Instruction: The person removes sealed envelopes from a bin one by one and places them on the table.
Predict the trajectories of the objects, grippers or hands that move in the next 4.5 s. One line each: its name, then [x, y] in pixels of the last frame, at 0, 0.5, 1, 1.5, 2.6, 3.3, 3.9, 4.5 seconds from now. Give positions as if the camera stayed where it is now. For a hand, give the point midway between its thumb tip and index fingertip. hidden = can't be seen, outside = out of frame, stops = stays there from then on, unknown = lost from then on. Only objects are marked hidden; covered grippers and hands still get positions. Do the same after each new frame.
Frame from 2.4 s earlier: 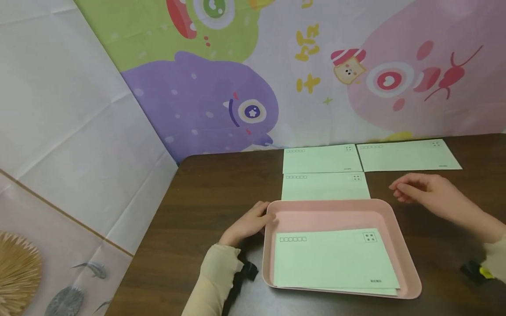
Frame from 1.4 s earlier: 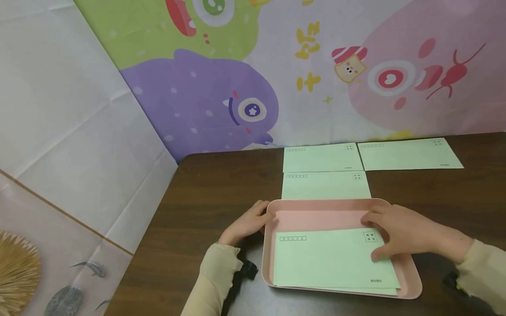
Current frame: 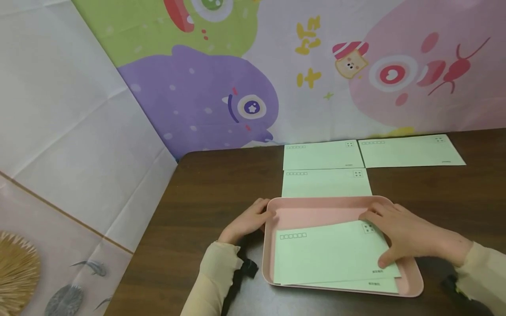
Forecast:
pale green envelope: [333, 252] [334, 249] [332, 246] [327, 245] [329, 240] [337, 225] [349, 209] [375, 187]
right hand: [357, 237] [358, 232] [357, 227] [356, 218] [360, 206] [370, 206] [384, 194] [410, 174]

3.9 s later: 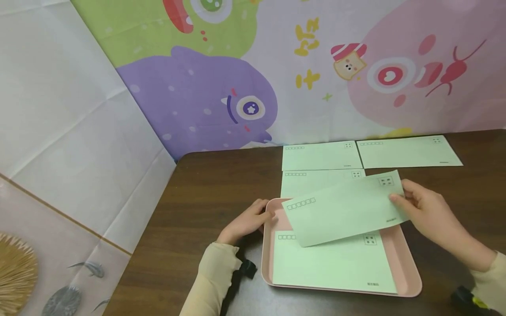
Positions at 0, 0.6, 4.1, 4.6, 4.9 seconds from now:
pale green envelope: [348, 209] [373, 187] hidden hidden [421, 186]
right hand: [382, 194] [408, 174] unknown

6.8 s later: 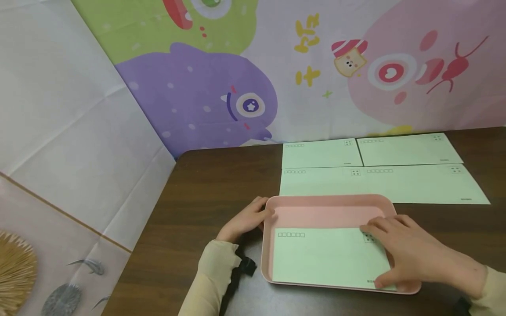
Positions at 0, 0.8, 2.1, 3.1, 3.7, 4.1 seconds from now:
pale green envelope: [333, 258] [332, 256] [335, 241] [353, 219] [381, 229] [400, 221]
right hand: [358, 249] [358, 246] [368, 224] [397, 196] [421, 194] [443, 190]

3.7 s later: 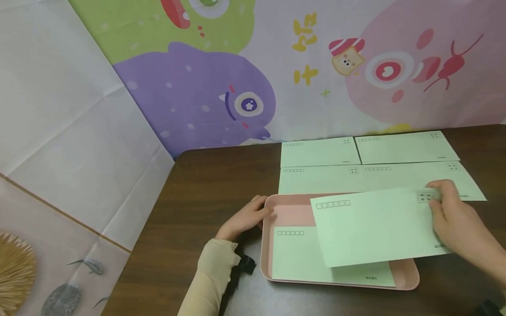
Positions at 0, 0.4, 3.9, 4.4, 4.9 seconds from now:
pale green envelope: [379, 226] [398, 219] hidden hidden [456, 226]
right hand: [419, 191] [440, 187] unknown

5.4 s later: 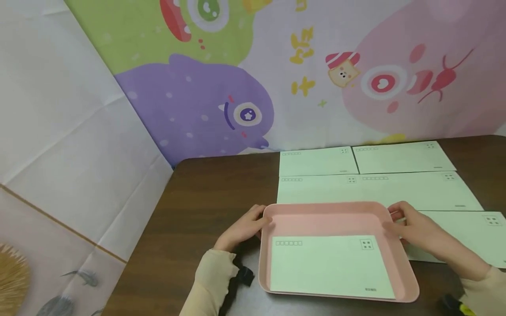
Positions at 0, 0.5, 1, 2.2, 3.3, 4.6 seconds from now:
left hand: [270, 213] [270, 214] [268, 210] [284, 254] [280, 235] [282, 261]

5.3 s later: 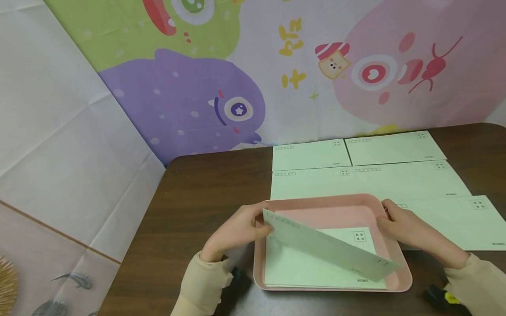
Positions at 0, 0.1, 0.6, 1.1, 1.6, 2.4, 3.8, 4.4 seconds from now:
pale green envelope: [327, 248] [327, 246] [324, 231] [313, 199] [286, 176] [258, 160] [254, 165] [237, 165]
left hand: [270, 220] [269, 218] [268, 211] [262, 195] [240, 180] [222, 176] [216, 176] [205, 171]

